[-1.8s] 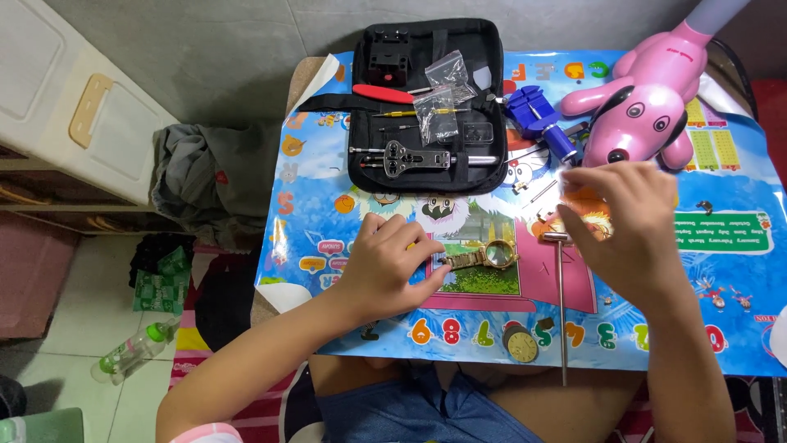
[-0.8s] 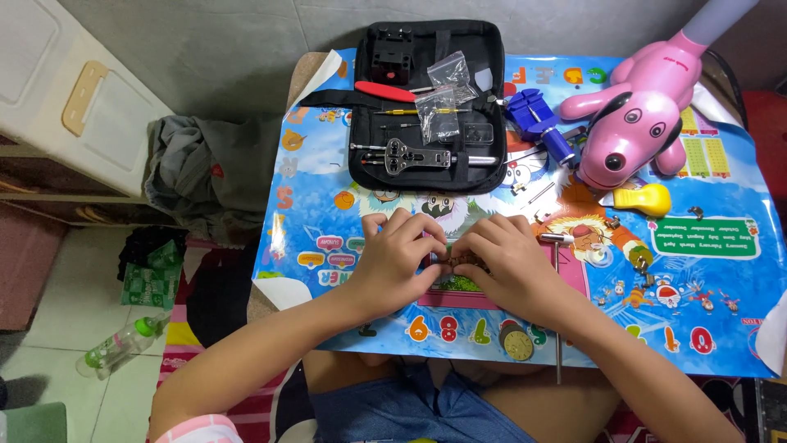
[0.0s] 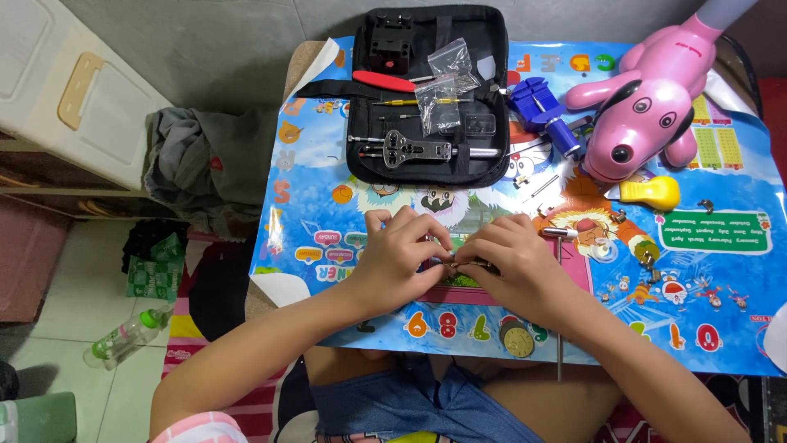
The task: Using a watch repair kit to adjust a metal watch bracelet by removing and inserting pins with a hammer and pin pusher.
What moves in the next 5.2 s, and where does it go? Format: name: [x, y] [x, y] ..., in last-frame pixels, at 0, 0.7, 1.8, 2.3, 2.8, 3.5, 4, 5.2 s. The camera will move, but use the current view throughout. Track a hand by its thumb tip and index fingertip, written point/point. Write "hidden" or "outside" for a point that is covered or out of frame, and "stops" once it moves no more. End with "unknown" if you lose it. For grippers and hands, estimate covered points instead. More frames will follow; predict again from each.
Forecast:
gold metal bracelet watch: [465, 265] [468, 268] [464, 266] [476, 267] [482, 260] [484, 269] [479, 272] [453, 282]
right hand: [462, 264]/[459, 260] [461, 268]/[462, 261] [460, 267]/[457, 260] [466, 287]/[474, 244] [651, 244]/[632, 246] [551, 265]/[545, 264] [564, 257]/[555, 261] [453, 281]/[440, 274]

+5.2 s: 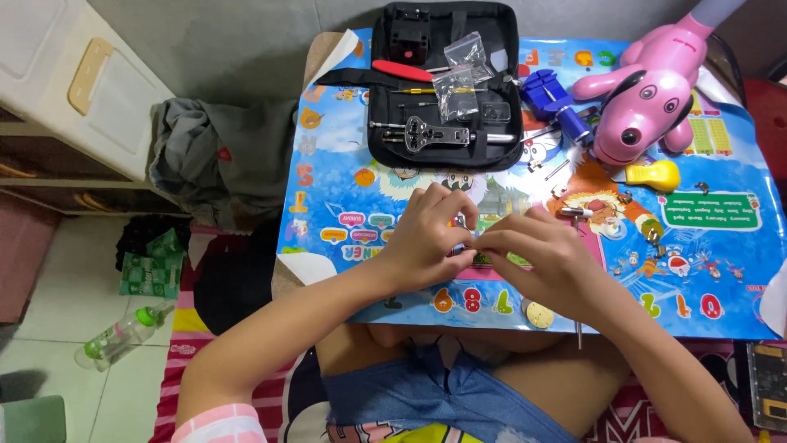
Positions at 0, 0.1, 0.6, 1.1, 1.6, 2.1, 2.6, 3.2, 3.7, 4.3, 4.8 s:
right hand: [485, 253]/[473, 246] [478, 252]/[470, 248] [481, 243]/[474, 241] [483, 241]/[477, 240] [482, 238]/[476, 239] [482, 237]/[480, 241] [469, 237]/[478, 244] [486, 248]/[486, 238] [481, 251]/[472, 231] [476, 256]/[474, 238] [481, 250]/[477, 233]

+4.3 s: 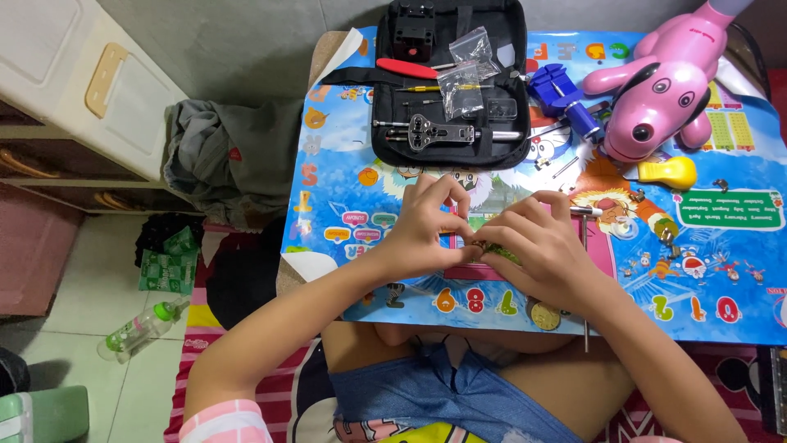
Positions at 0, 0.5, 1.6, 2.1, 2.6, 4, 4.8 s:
left hand: [487, 250]/[466, 246] [483, 247]/[467, 244] [478, 237]/[473, 236] stops
right hand: [478, 255]/[476, 237] [483, 249]/[479, 232] [487, 237]/[483, 220] [488, 237]/[482, 221] [489, 238]/[487, 222] [487, 237]/[488, 229] [487, 244]/[485, 222]

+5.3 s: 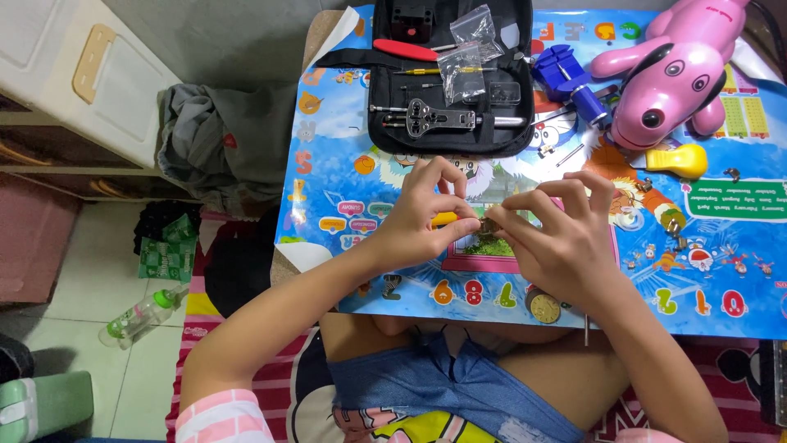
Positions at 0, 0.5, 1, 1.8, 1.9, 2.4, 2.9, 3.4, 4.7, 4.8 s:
gold metal bracelet watch: [489, 226] [488, 226] [489, 225] [504, 225] [506, 225] [501, 236] stops
small metal watch hammer: [587, 330] [587, 330] [587, 330] [583, 269] [590, 264] [602, 276] [508, 298] [521, 314] [507, 311] [501, 308]
left hand: [480, 225]/[470, 230] [480, 225]/[470, 228] [479, 224]/[470, 227] [479, 238]/[468, 237] [480, 242]/[465, 244] [476, 250]/[459, 250] [476, 254]/[454, 255] [479, 260]/[462, 256] [477, 256]/[454, 259] [475, 254]/[454, 260]
right hand: [497, 218]/[492, 216] [496, 219]/[492, 214] [500, 221]/[495, 216] [576, 321]/[604, 320] [590, 324]/[603, 324] [612, 326]/[624, 334] [530, 348]/[531, 349] [534, 366]/[533, 351] [520, 365]/[526, 345] [518, 362]/[524, 341]

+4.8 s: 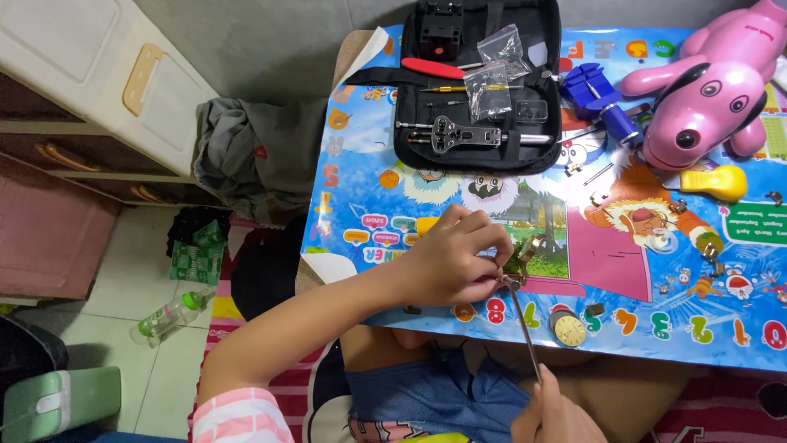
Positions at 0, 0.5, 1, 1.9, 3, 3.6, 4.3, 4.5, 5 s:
gold metal bracelet watch: [523, 257] [521, 258] [523, 258] [521, 258] [518, 264] [515, 281] [515, 267] stops
small metal watch hammer: [525, 330] [526, 325] [530, 332] [530, 339] [617, 370] [690, 286] stops
left hand: [500, 274]/[478, 280] [500, 274]/[479, 278] [501, 275]/[479, 278] [500, 273]/[478, 279] [500, 277]/[477, 281] [500, 269]/[495, 269] stops
right hand: [542, 387]/[549, 365] [546, 392]/[553, 365] [549, 385]/[552, 369] [546, 394]/[556, 361] [623, 395]/[633, 377] [552, 313]/[596, 260] [527, 263]/[516, 293] [532, 267]/[525, 300] [525, 263]/[515, 290]

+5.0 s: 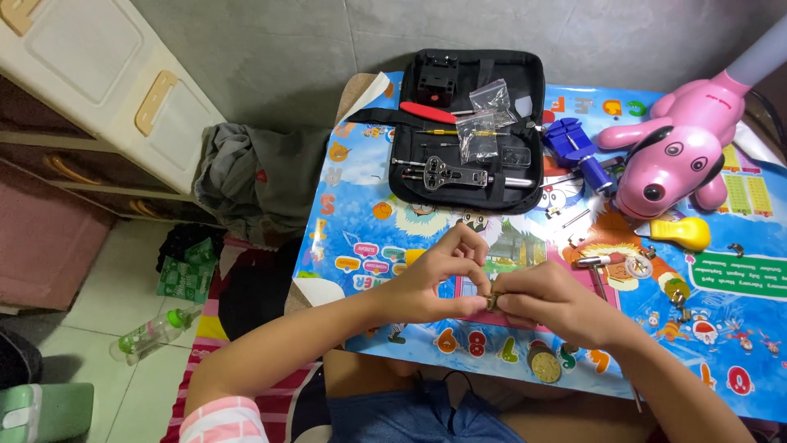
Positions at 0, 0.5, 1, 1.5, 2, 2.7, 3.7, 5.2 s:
gold metal bracelet watch: [493, 300] [497, 293] [493, 285] [490, 283] [502, 286] [518, 274] [543, 268] [536, 270]
left hand: [486, 308]/[482, 299] [490, 301]/[480, 292] [486, 288]/[484, 278] [486, 290]/[483, 279] [488, 287]/[489, 279] [487, 292]/[491, 283] [499, 308]/[525, 284] [562, 402]/[552, 403]
right hand: [507, 298]/[496, 323] [514, 293]/[503, 311] [506, 295]/[502, 288] [496, 292]/[499, 287] [519, 287]/[509, 291] [519, 294]/[513, 270] [565, 280]/[545, 255] [766, 233]/[741, 227]

